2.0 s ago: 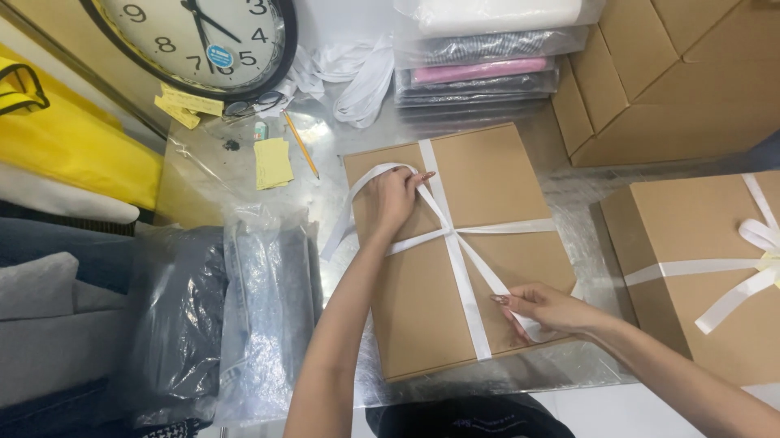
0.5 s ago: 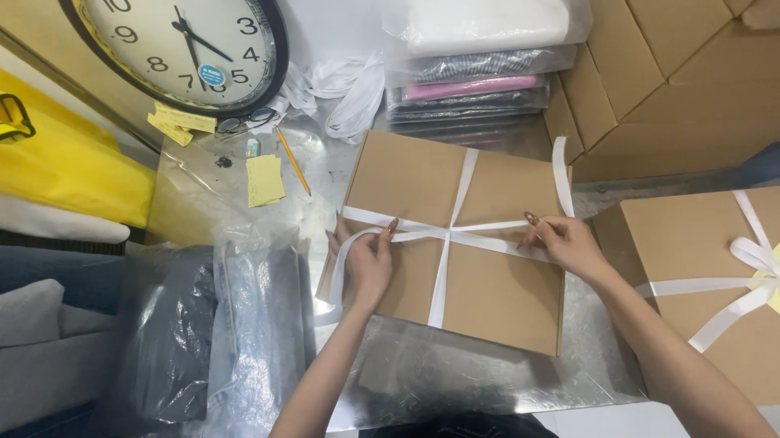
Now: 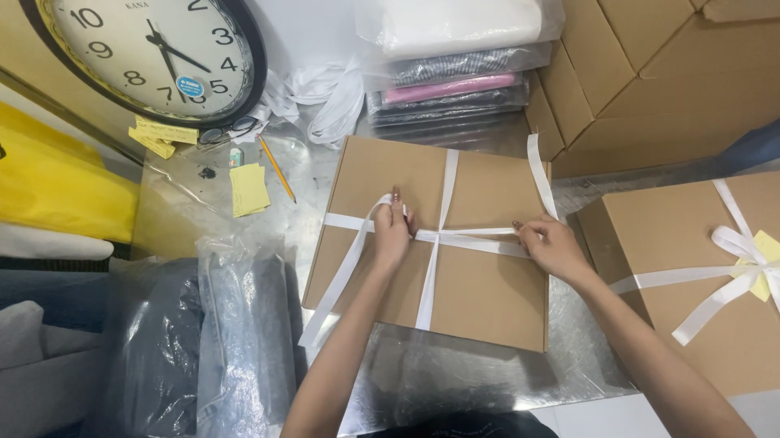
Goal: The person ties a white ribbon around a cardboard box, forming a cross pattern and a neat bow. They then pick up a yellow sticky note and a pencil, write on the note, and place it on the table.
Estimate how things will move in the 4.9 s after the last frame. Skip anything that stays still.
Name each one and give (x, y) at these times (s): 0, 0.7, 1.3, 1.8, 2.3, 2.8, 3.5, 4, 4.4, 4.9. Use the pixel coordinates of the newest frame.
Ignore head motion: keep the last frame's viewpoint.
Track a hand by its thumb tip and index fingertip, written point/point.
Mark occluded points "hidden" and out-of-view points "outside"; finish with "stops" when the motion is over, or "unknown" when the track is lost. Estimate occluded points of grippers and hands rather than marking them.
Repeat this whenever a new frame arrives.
left hand: (394, 194)/(407, 217) (434, 210)/(433, 228) (449, 235)/(431, 219) (447, 232)/(432, 216) (449, 234)/(433, 215) (447, 231)/(434, 213) (447, 230)/(432, 214) (448, 231)/(433, 213) (458, 235)/(435, 213) (463, 239)/(431, 211)
right hand: (520, 230)/(519, 244) (526, 232)/(528, 246) (523, 225)/(530, 236) (492, 283)/(485, 264) (468, 277)/(478, 245) (449, 273)/(478, 222) (475, 247)/(481, 243) (471, 255)/(482, 252) (494, 277)/(503, 271) (588, 329)/(603, 336)

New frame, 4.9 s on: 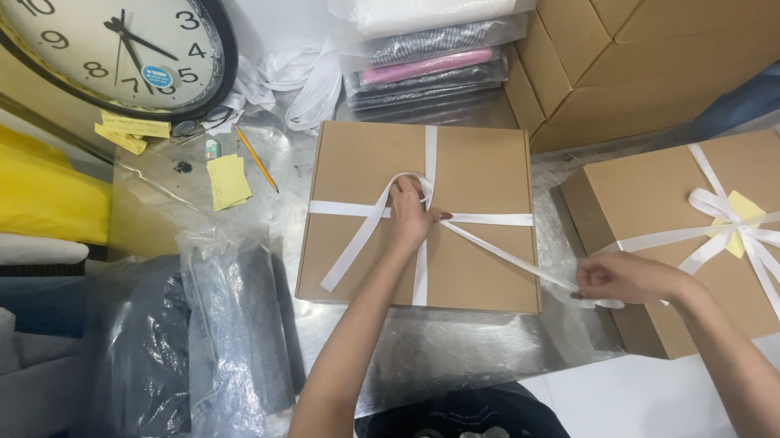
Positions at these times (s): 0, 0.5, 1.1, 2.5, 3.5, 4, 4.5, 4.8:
white ribbon: (433, 218) (432, 212) (422, 213) (423, 214) (422, 207) (420, 204) (422, 203) (426, 202)
left hand: (451, 217)/(417, 192) (448, 211)/(419, 186) (395, 193)/(407, 202) (339, 249)/(326, 248) (375, 208)/(379, 213) (406, 160)/(409, 159) (412, 135)/(422, 129) (409, 176)/(418, 171)
right hand: (577, 296)/(592, 301) (475, 256)/(484, 233) (464, 199)/(457, 209) (420, 177)/(414, 183) (417, 189)/(410, 176) (418, 195)/(407, 179) (415, 202)/(408, 200) (421, 203)/(415, 202)

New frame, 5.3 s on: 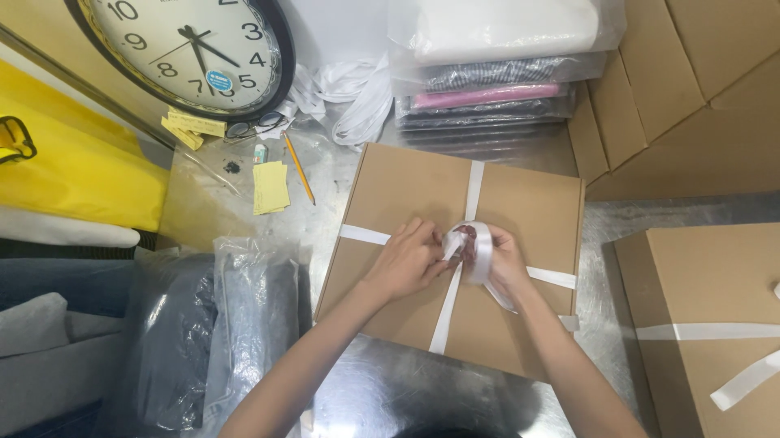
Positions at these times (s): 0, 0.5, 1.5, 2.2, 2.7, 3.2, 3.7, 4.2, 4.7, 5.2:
left hand: (445, 263)/(438, 264) (373, 324)/(371, 325) (428, 235)/(436, 241) (435, 248)/(440, 259) (445, 230)/(448, 223) (433, 222)/(437, 227) (420, 218)/(426, 225) (431, 218)/(430, 232) (433, 228)/(431, 232) (428, 228)/(423, 232)
right hand: (465, 233)/(461, 225) (462, 223)/(459, 219) (446, 239)/(446, 218) (452, 241)/(444, 232) (457, 242)/(441, 240) (464, 235)/(464, 227) (486, 247)/(492, 245) (487, 243)/(487, 240) (498, 253)/(501, 246) (506, 254)/(507, 249)

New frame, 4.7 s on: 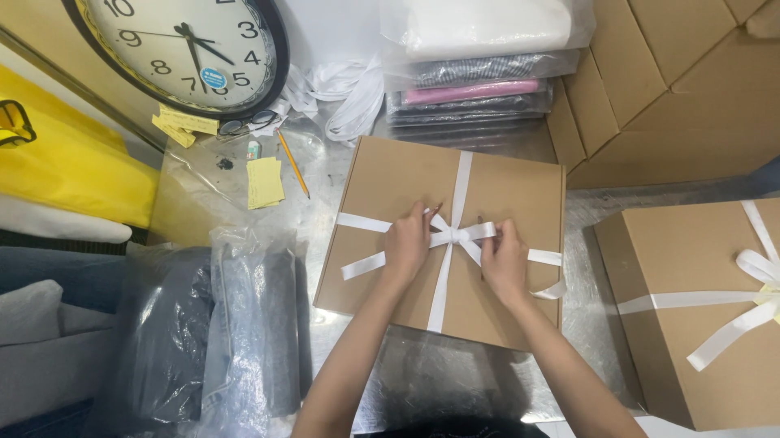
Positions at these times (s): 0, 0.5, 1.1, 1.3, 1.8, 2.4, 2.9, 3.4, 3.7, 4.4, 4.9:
left hand: (427, 214)/(425, 218) (422, 215)/(417, 220) (420, 217)/(415, 221) (421, 221)/(416, 223) (420, 217)/(414, 221) (423, 217)/(416, 220) (423, 226)/(417, 228) (423, 216)/(411, 218) (432, 231)/(408, 212) (463, 250)/(467, 230) (452, 266)/(461, 253)
right hand: (489, 237)/(491, 231) (497, 238)/(497, 234) (512, 244)/(514, 238) (517, 245)/(518, 239) (519, 246)/(521, 239) (511, 239)/(514, 236) (511, 222)/(517, 217) (511, 229)/(502, 218) (504, 244)/(498, 226) (515, 271)/(504, 227) (496, 186)/(491, 168)

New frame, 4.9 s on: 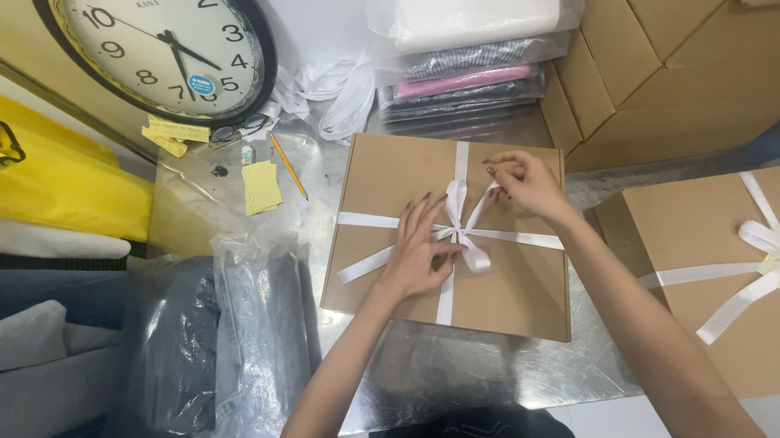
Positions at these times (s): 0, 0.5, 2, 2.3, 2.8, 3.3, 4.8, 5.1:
left hand: (454, 260)/(462, 247) (447, 230)/(448, 232) (453, 249)/(447, 251) (461, 280)/(455, 286) (443, 246)/(426, 218) (465, 259)/(471, 228) (449, 198)/(445, 204) (441, 200)/(439, 204)
right hand: (492, 177)/(487, 159) (498, 206)/(492, 180) (496, 215)/(495, 214) (493, 210)/(492, 208) (509, 247)/(506, 236) (490, 233)/(496, 229) (496, 235)/(509, 243) (497, 247)/(511, 252)

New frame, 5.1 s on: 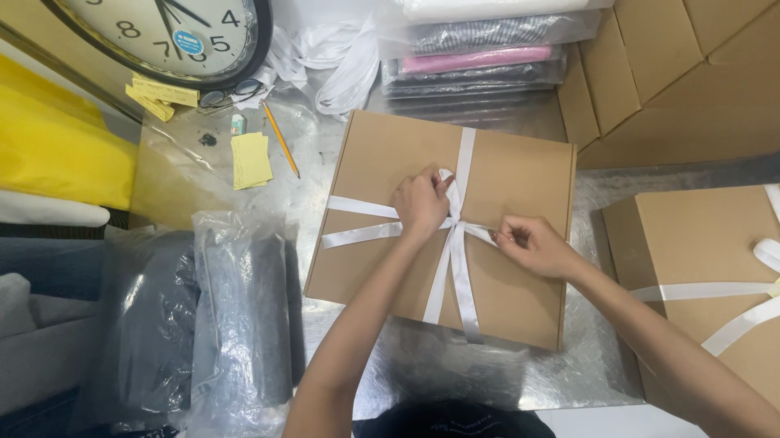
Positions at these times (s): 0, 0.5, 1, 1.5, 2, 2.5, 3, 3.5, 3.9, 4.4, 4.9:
brown cardboard box: (446, 226) (446, 226) (446, 226) (446, 226) (450, 222) (449, 185) (457, 184) (461, 187) (475, 191) (474, 189) (467, 188)
white ribbon: (457, 223) (459, 223) (459, 224) (460, 227) (460, 219) (464, 176) (467, 173) (473, 176) (488, 182) (482, 185) (481, 181)
left hand: (441, 186)/(438, 189) (440, 183)/(438, 188) (444, 177)/(434, 172) (420, 247)/(397, 187) (347, 234)/(323, 218) (368, 223)/(338, 216) (369, 224)/(341, 216) (377, 224)/(349, 212) (386, 228)/(360, 211) (264, 177)/(258, 181) (260, 169)/(223, 165)
right hand: (495, 240)/(509, 247) (488, 260)/(506, 258) (509, 250)/(502, 250) (534, 254)/(534, 235) (557, 259)/(560, 247) (567, 192)/(581, 173) (518, 269)/(525, 269) (562, 207)/(584, 175) (566, 216)/(597, 184) (407, 165)/(396, 150) (340, 148)/(337, 140)

